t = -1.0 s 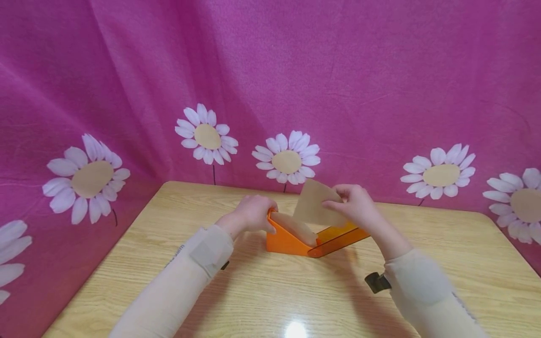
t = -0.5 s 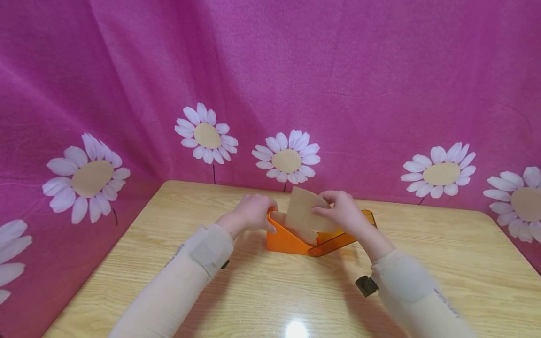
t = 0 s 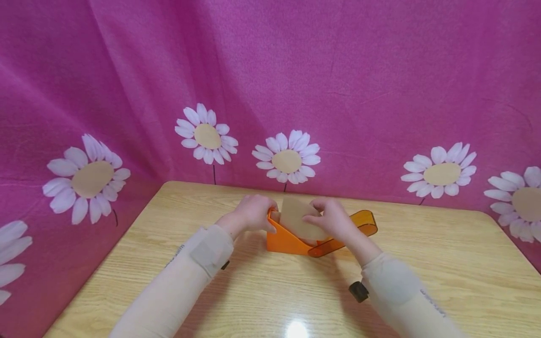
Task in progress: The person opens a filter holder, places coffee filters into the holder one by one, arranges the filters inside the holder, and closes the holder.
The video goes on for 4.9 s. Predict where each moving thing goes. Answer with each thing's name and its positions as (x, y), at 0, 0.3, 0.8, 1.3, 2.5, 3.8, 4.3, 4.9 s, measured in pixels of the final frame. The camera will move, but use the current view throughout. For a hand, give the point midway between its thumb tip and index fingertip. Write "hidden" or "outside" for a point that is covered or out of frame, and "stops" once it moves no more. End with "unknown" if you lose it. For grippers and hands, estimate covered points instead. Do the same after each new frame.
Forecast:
brown paper coffee filter: (298, 218) (294, 221) (291, 222) (289, 223) (288, 223) hidden hidden hidden
right hand: (311, 216) (306, 220) (300, 224) (298, 226) (298, 228) (353, 223) (352, 220) (343, 214)

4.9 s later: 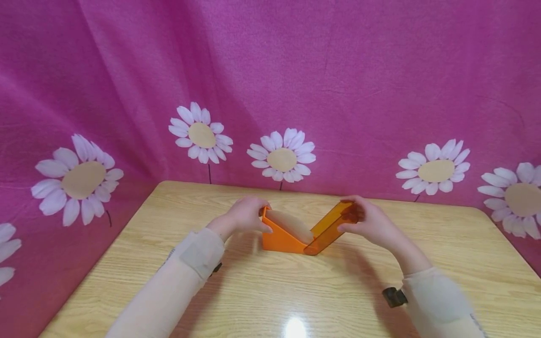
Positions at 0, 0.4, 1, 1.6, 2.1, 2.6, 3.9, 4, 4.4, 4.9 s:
right hand: (339, 212) (328, 211) (316, 215) (303, 215) (297, 217) (293, 218) (290, 220) (290, 220) (298, 217) unknown

